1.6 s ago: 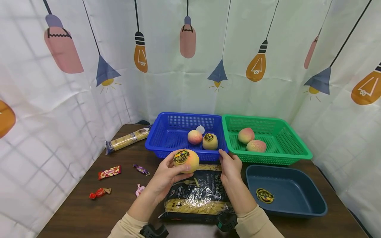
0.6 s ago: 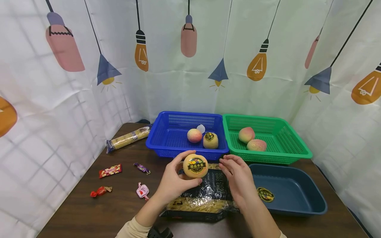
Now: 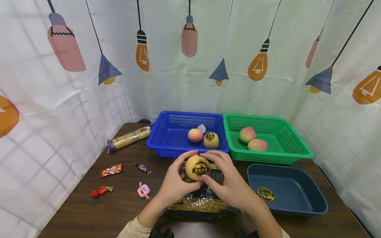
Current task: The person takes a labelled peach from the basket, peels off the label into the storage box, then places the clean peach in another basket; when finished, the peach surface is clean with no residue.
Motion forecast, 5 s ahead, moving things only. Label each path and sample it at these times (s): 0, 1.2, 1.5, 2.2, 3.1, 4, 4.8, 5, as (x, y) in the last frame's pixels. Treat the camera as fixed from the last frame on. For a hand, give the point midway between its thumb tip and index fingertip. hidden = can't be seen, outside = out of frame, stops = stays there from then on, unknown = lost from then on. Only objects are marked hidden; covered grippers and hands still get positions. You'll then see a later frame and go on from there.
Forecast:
yellow peach with orange-red blush: (197, 168) (197, 168) (197, 168) (197, 168) (196, 168) (197, 169) (199, 170) (205, 172)
black and gold oval label: (201, 169) (211, 177) (231, 177) (258, 178) (264, 193) stops
left hand: (194, 168) (194, 169) (194, 169) (194, 169) (193, 169) (194, 169) (197, 171) (203, 173)
right hand: (196, 168) (212, 182) (234, 178) (255, 175) (256, 189) (283, 135) (299, 146) (300, 146)

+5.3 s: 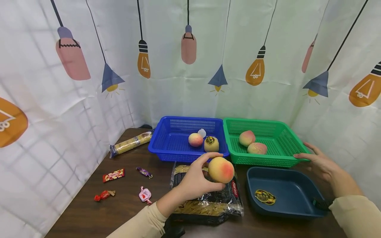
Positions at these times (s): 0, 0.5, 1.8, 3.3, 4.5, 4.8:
yellow peach with orange-red blush: (221, 171) (237, 144) (247, 148) stops
pink speckled peach: (195, 140) (195, 140) (195, 140) (197, 139) (199, 135) (201, 134)
left hand: (219, 170) (235, 145) (236, 142) (191, 135) (195, 134) (198, 136)
right hand: (298, 149) (298, 149) (298, 146) (222, 155) (218, 151) (217, 151)

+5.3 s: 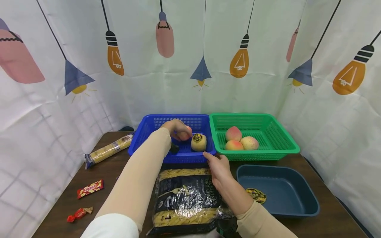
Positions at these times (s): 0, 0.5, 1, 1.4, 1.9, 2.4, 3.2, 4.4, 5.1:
pink speckled peach: (185, 133) (180, 131) (179, 131) (174, 142) (175, 171) (177, 181) (180, 184) stops
black and gold oval label: hidden hidden hidden hidden (177, 156) (180, 170) (187, 180) (193, 193) (241, 184)
left hand: (184, 133) (180, 130) (179, 128) (174, 138) (170, 166) (178, 178) (179, 184) (183, 189) (181, 187)
right hand: (204, 152) (203, 152) (204, 152) (204, 153) (204, 153) (205, 154) (183, 175) (192, 194) (241, 183)

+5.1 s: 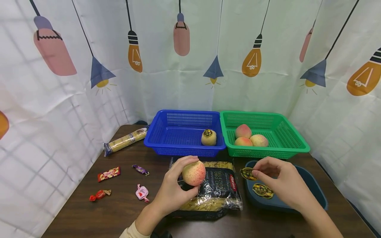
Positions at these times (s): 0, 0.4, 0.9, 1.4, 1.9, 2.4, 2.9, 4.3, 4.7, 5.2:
pink speckled peach: (194, 173) (193, 172) (193, 172) (192, 172) (193, 173) (194, 173) (200, 177) (243, 131) (238, 133) (235, 133)
black and gold oval label: (249, 174) (255, 178) (262, 190) stops
left hand: (193, 175) (192, 175) (192, 175) (192, 175) (193, 176) (194, 177) (200, 181) (244, 132) (238, 128) (235, 129)
right hand: (249, 175) (255, 177) (261, 188) (259, 185) (263, 156) (282, 135) (298, 137) (296, 143) stops

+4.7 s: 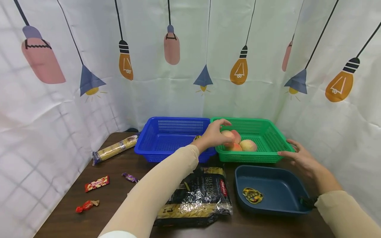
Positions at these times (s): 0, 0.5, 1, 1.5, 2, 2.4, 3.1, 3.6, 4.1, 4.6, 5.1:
pale yellow peach: (198, 140) (198, 140) (198, 140) (198, 140) (198, 140) (200, 143) (200, 143) (200, 142) (199, 135) (196, 130) (187, 155)
black and gold oval label: (198, 138) (198, 138) (198, 138) (198, 138) (198, 138) hidden hidden hidden (199, 129) (191, 129) (179, 157)
left hand: (227, 133) (224, 134) (212, 132) (200, 128) (198, 135) (197, 138) (199, 141) (200, 143) (199, 134) (194, 127) (182, 153)
right hand: (281, 147) (281, 146) (277, 141) (240, 149) (212, 160) (208, 156) (206, 153) (205, 152) (204, 153) (205, 152) (208, 156)

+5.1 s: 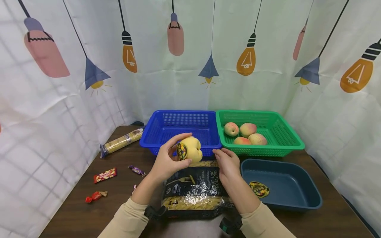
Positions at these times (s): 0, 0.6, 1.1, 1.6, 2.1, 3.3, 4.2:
pale yellow peach: (190, 150) (185, 160) (186, 160) (187, 161) (187, 160) (189, 161) (194, 164)
black and gold oval label: (182, 151) (182, 159) (188, 160) (192, 162) (212, 155) (261, 190) (260, 191)
left hand: (186, 147) (182, 159) (183, 158) (186, 161) (185, 160) (186, 162) (193, 164)
right hand: (213, 150) (200, 146) (178, 162) (185, 162) (211, 156) (261, 188) (285, 143)

